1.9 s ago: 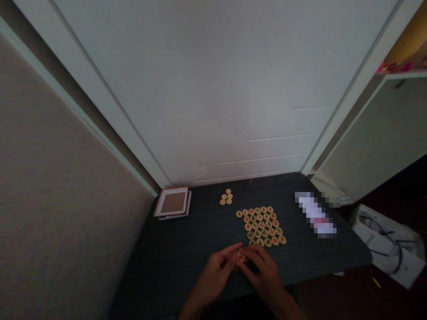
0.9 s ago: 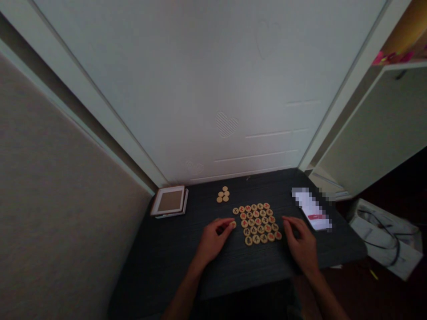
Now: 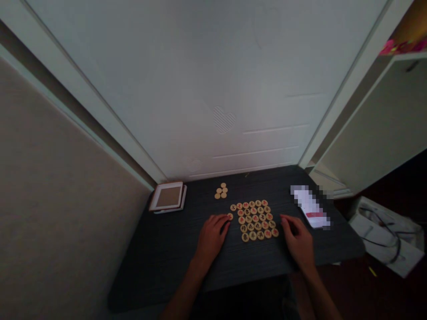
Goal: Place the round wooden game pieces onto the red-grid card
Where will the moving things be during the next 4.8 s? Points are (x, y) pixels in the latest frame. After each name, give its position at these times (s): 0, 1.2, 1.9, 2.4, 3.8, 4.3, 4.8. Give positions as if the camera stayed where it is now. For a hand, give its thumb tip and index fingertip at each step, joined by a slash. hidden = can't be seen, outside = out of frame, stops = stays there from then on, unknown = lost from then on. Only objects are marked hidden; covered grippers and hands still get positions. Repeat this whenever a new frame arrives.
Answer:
round wooden game piece: (217, 196) (217, 196) (217, 196) (217, 196) (231, 252) stops
left hand: (228, 224)/(232, 219) (232, 222)/(237, 217) (218, 204)/(217, 195) (220, 199)/(218, 192) (236, 259)/(234, 246) (238, 255)/(238, 249) (237, 253)/(238, 250)
right hand: (285, 221)/(282, 218) (284, 222)/(281, 218) (288, 220)/(282, 217) (286, 220)/(281, 217) (237, 261)/(229, 253) (239, 258)/(230, 251) (237, 260)/(232, 251)

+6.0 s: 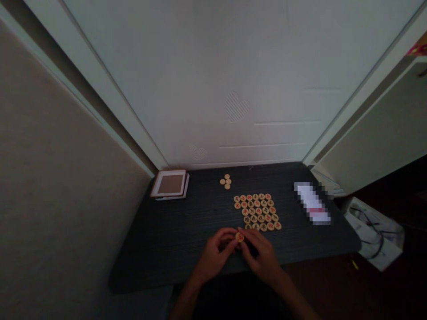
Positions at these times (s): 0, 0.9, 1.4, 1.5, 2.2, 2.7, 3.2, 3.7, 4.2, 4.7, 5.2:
round wooden game piece: (240, 237) (241, 240) (241, 234) (242, 238) (235, 242) (230, 218) (235, 217) (236, 216) (237, 213) stops
left hand: (238, 241)/(239, 234) (243, 247)/(243, 239) (242, 238)/(243, 237) (242, 237)/(240, 239) (241, 247)/(238, 242) (235, 220)/(234, 218) (238, 215)/(237, 216) (235, 221)/(237, 214) (237, 218)/(240, 214) (237, 217)/(241, 214) (229, 203)/(233, 198)
right hand: (244, 245)/(237, 231) (245, 240)/(242, 241) (245, 241)/(242, 237) (243, 245)/(241, 239) (241, 253)/(233, 241) (253, 238)/(246, 231) (279, 213)/(275, 207) (282, 208)/(278, 204) stops

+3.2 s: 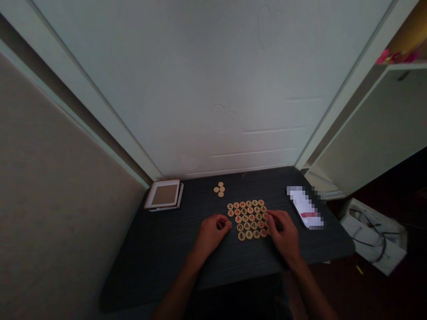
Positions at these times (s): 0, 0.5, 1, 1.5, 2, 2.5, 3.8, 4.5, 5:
round wooden game piece: (221, 184) (221, 184) (221, 184) (221, 184) (221, 184) (218, 182) (228, 247) stops
left hand: (231, 223)/(230, 224) (228, 230)/(230, 222) (230, 226)/(233, 222) (230, 226)/(234, 222) (222, 212)/(226, 206) (213, 194)/(222, 183) (234, 252)/(238, 244) (234, 250)/(233, 251) (233, 250)/(231, 251)
right hand: (271, 219)/(267, 213) (274, 214)/(271, 210) (274, 215)/(271, 212) (274, 215)/(270, 212) (274, 214)/(271, 211) (275, 214)/(271, 211) (234, 256)/(226, 247) (232, 259)/(226, 249) (231, 258)/(227, 250)

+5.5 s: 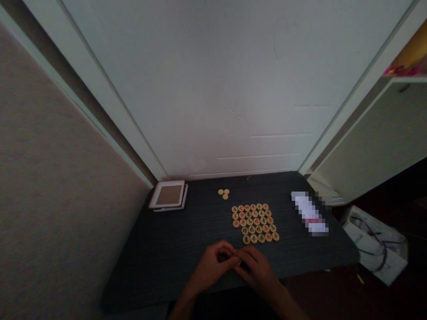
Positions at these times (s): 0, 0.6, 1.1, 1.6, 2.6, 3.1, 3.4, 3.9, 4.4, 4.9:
round wooden game piece: (236, 256) (231, 259) (236, 261) (235, 254) (233, 253) (232, 250) (232, 248) (232, 242) (232, 239) (236, 234)
left hand: (239, 259)/(237, 258) (238, 266)/(239, 263) (237, 257)/(245, 258) (234, 258)/(239, 247) (237, 260)/(237, 248) (235, 256)/(234, 249) (234, 254)/(237, 244) (233, 247)/(235, 243) (231, 245)/(235, 240) (235, 240)/(237, 237)
right hand: (236, 267)/(232, 256) (237, 270)/(231, 260) (238, 266)/(233, 259) (239, 263)/(233, 247) (239, 263)/(231, 253) (240, 259)/(233, 250) (241, 259)/(234, 250) (261, 246)/(254, 237) (279, 232)/(276, 223) (280, 232)/(275, 229)

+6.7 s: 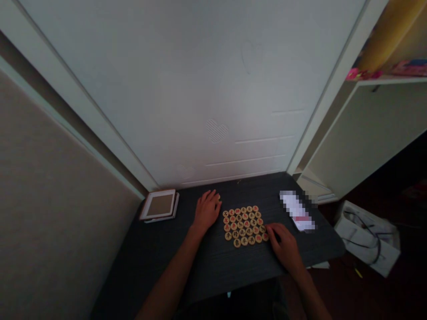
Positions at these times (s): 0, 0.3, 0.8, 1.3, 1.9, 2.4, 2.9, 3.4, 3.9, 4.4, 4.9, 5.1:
round wooden game piece: hidden hidden (228, 194) (234, 240) (223, 264) (223, 260) (223, 256) stops
left hand: (220, 203)/(221, 197) (221, 202)/(224, 199) (227, 197)/(232, 193) (236, 246)/(240, 237) (230, 269)/(227, 259) (225, 258)/(224, 258) (224, 256)/(225, 252) (224, 259)/(225, 250) (223, 255)/(222, 253) (226, 260)/(226, 260) (223, 257)/(223, 256) (226, 259)/(226, 254)
right hand: (269, 231)/(266, 229) (269, 231)/(265, 229) (270, 230)/(266, 228) (242, 256)/(235, 244) (228, 265)/(222, 263) (225, 267)/(222, 259) (227, 265)/(222, 250) (230, 261)/(223, 246) (228, 260)/(223, 250) (227, 262)/(224, 252) (228, 261)/(223, 255) (232, 258)/(224, 250)

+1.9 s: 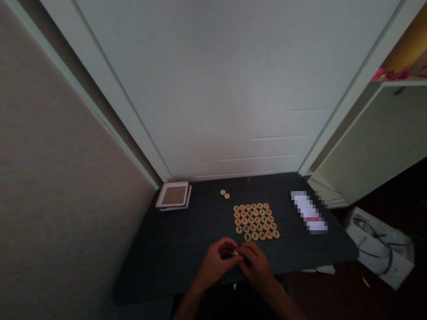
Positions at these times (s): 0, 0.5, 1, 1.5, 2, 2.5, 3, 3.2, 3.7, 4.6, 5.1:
round wooden game piece: (236, 253) (236, 249) (236, 246) (235, 243) (234, 243) (237, 247) (236, 246) (236, 245) (232, 244) (235, 243) (240, 247)
left hand: (242, 259)/(238, 250) (238, 248)/(235, 249) (236, 247)/(237, 243) (237, 249)/(236, 241) (235, 246)/(234, 244) (238, 250)/(238, 250) (235, 247)/(235, 247) (238, 250)/(237, 245) (235, 246)/(232, 244) (237, 248)/(236, 243) (239, 253)/(240, 248)
right hand: (240, 256)/(234, 253) (237, 257)/(234, 249) (238, 255)/(235, 240) (242, 252)/(235, 237) (240, 251)/(235, 241) (238, 253)/(235, 243) (240, 251)/(235, 246) (243, 250)/(236, 241) (239, 254)/(234, 244) (240, 251)/(233, 238) (239, 249)/(240, 249)

